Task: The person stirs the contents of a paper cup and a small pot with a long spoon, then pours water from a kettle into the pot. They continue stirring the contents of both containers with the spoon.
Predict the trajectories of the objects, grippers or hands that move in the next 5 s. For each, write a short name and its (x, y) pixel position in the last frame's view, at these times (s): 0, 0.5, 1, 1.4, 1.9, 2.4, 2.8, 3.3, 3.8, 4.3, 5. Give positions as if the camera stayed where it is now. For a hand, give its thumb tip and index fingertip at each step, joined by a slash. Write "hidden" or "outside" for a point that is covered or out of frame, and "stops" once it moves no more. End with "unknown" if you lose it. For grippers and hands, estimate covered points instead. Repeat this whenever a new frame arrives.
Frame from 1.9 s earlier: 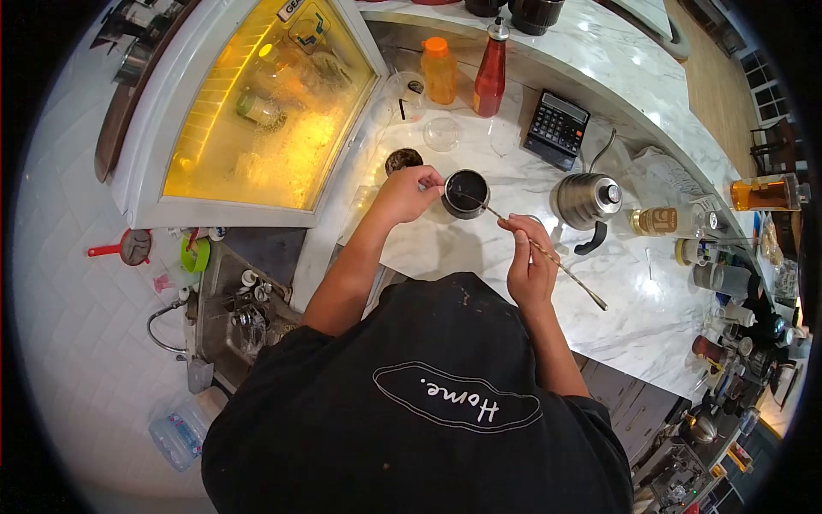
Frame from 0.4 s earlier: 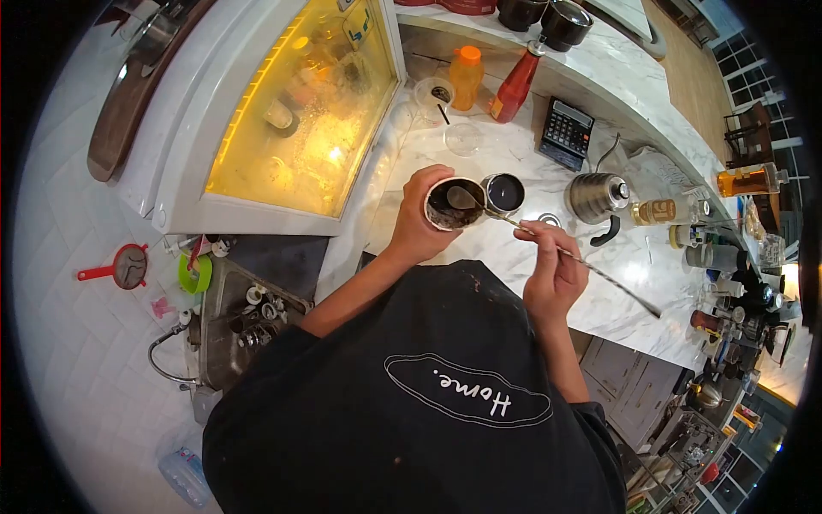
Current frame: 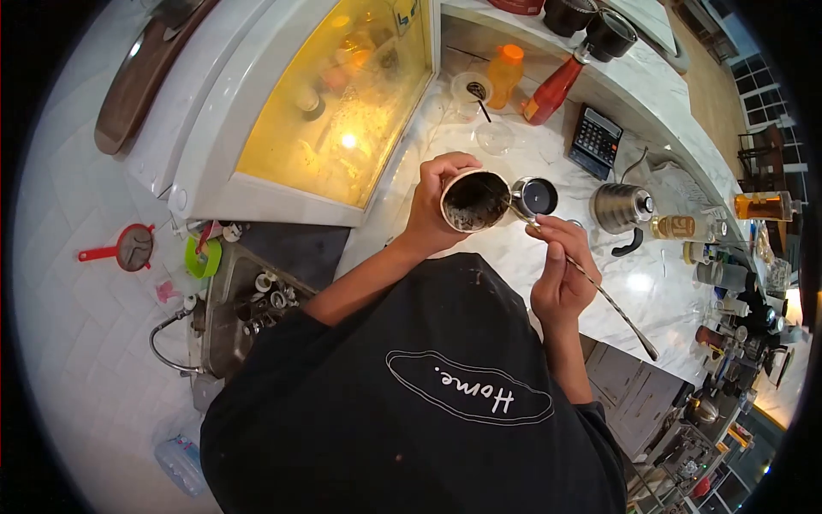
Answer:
paper cup of dark grounds: (474, 200) (490, 174) (497, 159) (497, 160) (494, 150) (500, 162) (504, 168) (505, 188) (508, 191) (486, 183) (491, 186)
long twisted metal bar spoon: (568, 260) (612, 238) (626, 192) (634, 167) (628, 203) (630, 182) (625, 184) (582, 211) (583, 215) (613, 231) (594, 239)
left hand: (495, 216)/(461, 165) (508, 172)/(473, 132) (511, 160)/(481, 118) (514, 159)/(483, 121) (510, 158)/(480, 108) (514, 172)/(503, 121) (515, 184)/(509, 132) (493, 209)/(516, 164) (496, 214)/(514, 165) (487, 209)/(484, 160) (500, 207)/(487, 158)
right hand: (549, 234)/(540, 228) (581, 206)/(573, 201) (572, 164)/(564, 173) (586, 145)/(569, 154) (591, 170)/(573, 162) (579, 158)/(561, 164) (586, 165)/(559, 169) (568, 197)/(548, 198) (577, 203)/(561, 202) (626, 229)/(612, 224) (586, 226)/(577, 221)

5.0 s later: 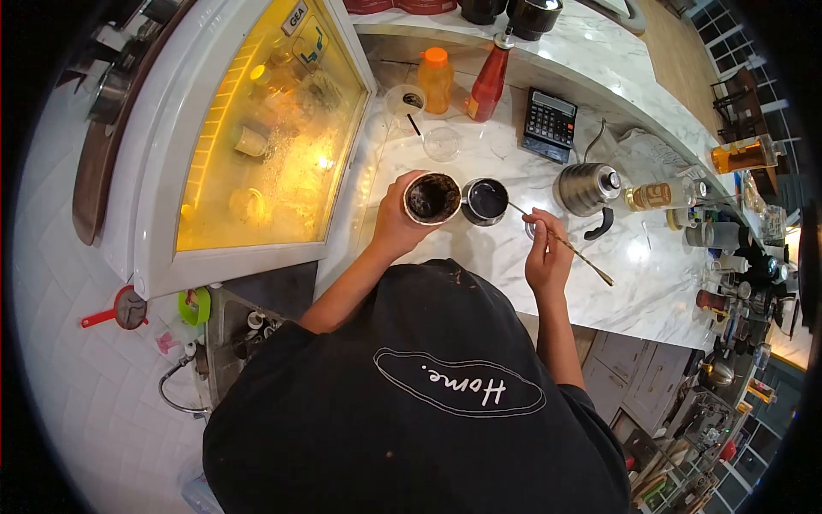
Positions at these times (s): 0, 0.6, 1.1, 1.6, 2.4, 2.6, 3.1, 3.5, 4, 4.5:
paper cup of dark grounds: (432, 199) (421, 195) (414, 194) (409, 194) (399, 193) stops
long twisted metal bar spoon: (550, 233) (537, 234) (535, 236) (539, 230) (534, 239) (527, 241) (524, 246) (526, 245) (528, 240) (535, 228)
left hand: (446, 218)/(422, 173) (440, 218)/(415, 175) (432, 217)/(401, 174) (455, 208)/(451, 194) (463, 207)/(458, 202) (464, 207)/(458, 203) (462, 201)/(457, 198) stops
right hand: (538, 221)/(528, 217) (526, 223)/(519, 217) (525, 224)/(518, 219) (524, 221)/(520, 216) (517, 224)/(514, 221) (512, 225)/(507, 222) (513, 231)/(508, 225) (511, 231)/(507, 224) (512, 226)/(509, 221) (519, 220)/(515, 217)

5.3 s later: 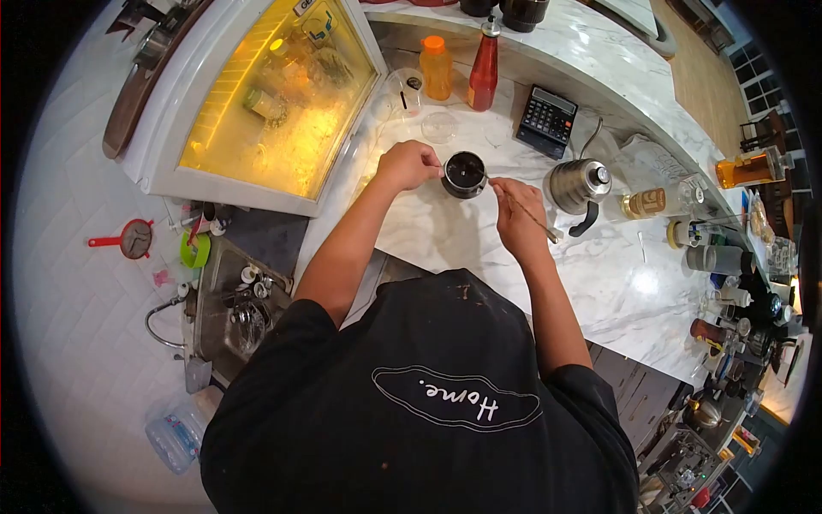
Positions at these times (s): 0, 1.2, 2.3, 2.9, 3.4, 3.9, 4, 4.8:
paper cup of dark grounds: hidden hidden (402, 165) (411, 170) (414, 168) (395, 157) (393, 157) (385, 171)
long twisted metal bar spoon: (512, 198) (514, 210) (500, 234) (518, 236) (470, 225) (450, 214) (447, 214) (468, 215)
left hand: (437, 175)/(431, 170) (438, 175)/(433, 170) (414, 189)/(390, 145) (421, 189)/(410, 148) (426, 192)/(414, 142) (423, 176)/(392, 131) (422, 176)/(389, 131) (416, 189)/(388, 139)
right hand: (498, 189)/(494, 184) (498, 198)/(494, 189) (494, 220)/(491, 209) (517, 228)/(508, 214) (462, 211)/(454, 202) (427, 187)/(422, 184) (421, 186)/(415, 184) (431, 186)/(425, 184)

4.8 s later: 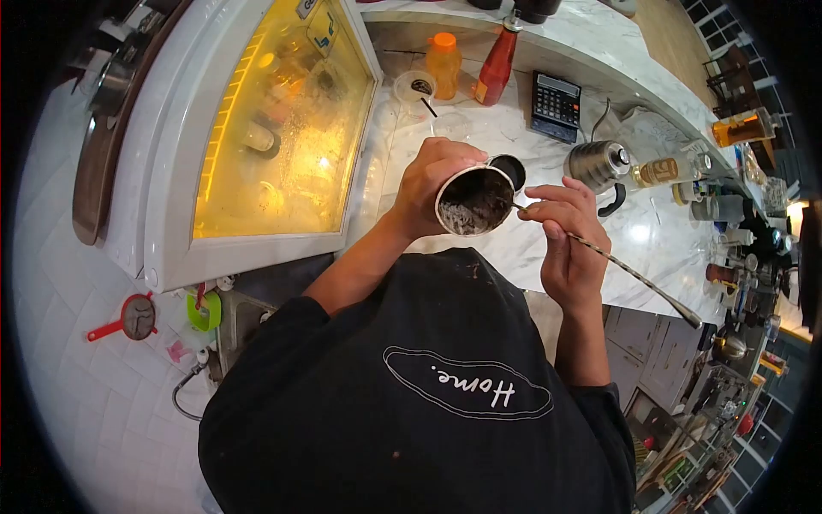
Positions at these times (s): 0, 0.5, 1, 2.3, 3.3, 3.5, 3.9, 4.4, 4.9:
paper cup of dark grounds: (474, 200) (475, 215) (476, 210) (445, 189) (456, 187) stops
long twisted metal bar spoon: (584, 242) (593, 245) (577, 234) (595, 220) (563, 210) (559, 217) (559, 219) (552, 224) (551, 218)
left hand: (495, 212)/(474, 163) (490, 224)/(484, 181) (493, 228)/(479, 179) (463, 208)/(439, 168) (471, 206)/(450, 162) (468, 206)/(447, 163) (461, 206)/(444, 165) (466, 206)/(445, 167) (469, 207)/(446, 168)
right hand: (538, 214)/(532, 213) (548, 221)/(535, 226) (556, 218)/(527, 223) (600, 213)/(582, 204) (546, 194)/(540, 188) (544, 201)/(536, 195) (545, 204)/(538, 198) (535, 208)/(533, 200) (537, 199)/(532, 193)

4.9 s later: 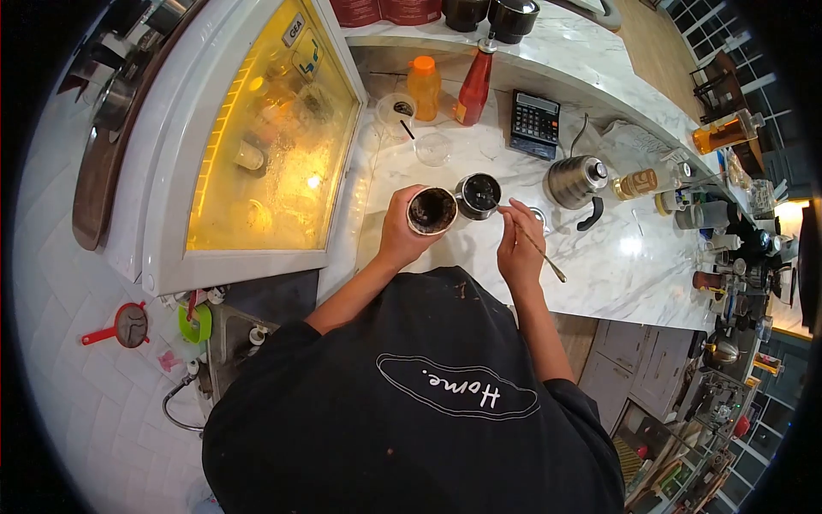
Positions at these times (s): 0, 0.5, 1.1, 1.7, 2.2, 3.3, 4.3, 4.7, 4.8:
paper cup of dark grounds: (432, 211) (426, 206) (428, 208) (430, 206) (431, 207) (464, 216) (448, 250) (438, 250) (431, 243)
long twisted metal bar spoon: (524, 233) (523, 230) (524, 239) (518, 250) (535, 237) (563, 264) (544, 285) (534, 278) (528, 268)
left hand: (445, 225)/(422, 187) (443, 220)/(417, 181) (442, 222)/(421, 185) (441, 223)/(420, 182) (441, 223)/(422, 180) (478, 237)/(459, 184) (467, 267)/(443, 216) (456, 259)/(424, 214) (454, 253)/(417, 211)
right hand: (510, 215)/(505, 210) (510, 217)/(505, 212) (510, 225)/(507, 219) (501, 231)/(497, 223) (522, 226)/(516, 218) (550, 249)/(528, 246) (522, 268)/(503, 262) (506, 259)/(488, 251) (495, 250)/(477, 237)

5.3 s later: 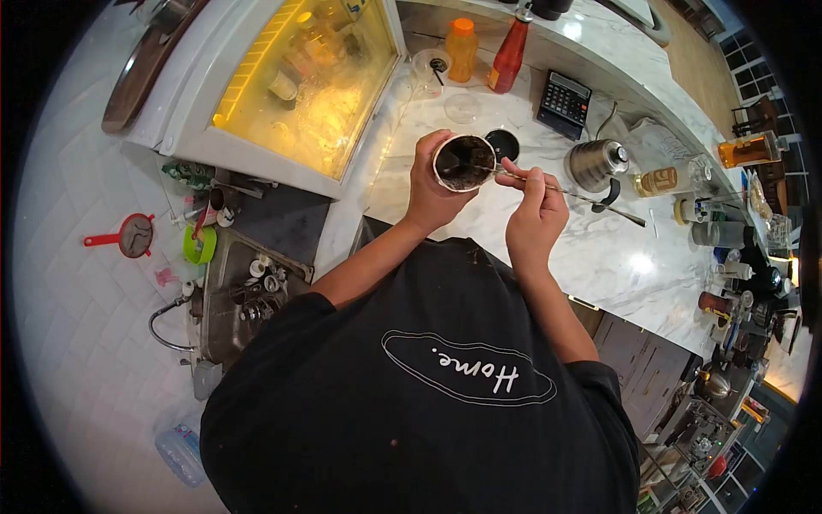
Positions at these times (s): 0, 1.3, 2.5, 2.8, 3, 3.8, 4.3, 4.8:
paper cup of dark grounds: (464, 163) (456, 168) (461, 189) stops
long twisted metal bar spoon: (557, 190) (560, 168) (564, 171) (572, 158) (578, 154) (572, 142) (573, 139) (566, 150)
left hand: (481, 182)/(448, 133) (474, 180)/(443, 152) (464, 184)/(429, 151) (470, 154)/(466, 141) stops
right hand: (535, 170)/(512, 168) (543, 157)/(539, 156) (550, 162)/(546, 158) (558, 150)/(546, 157) (568, 147)/(553, 153) (570, 133)/(556, 142) (568, 131)/(554, 140) (568, 143)/(554, 149)

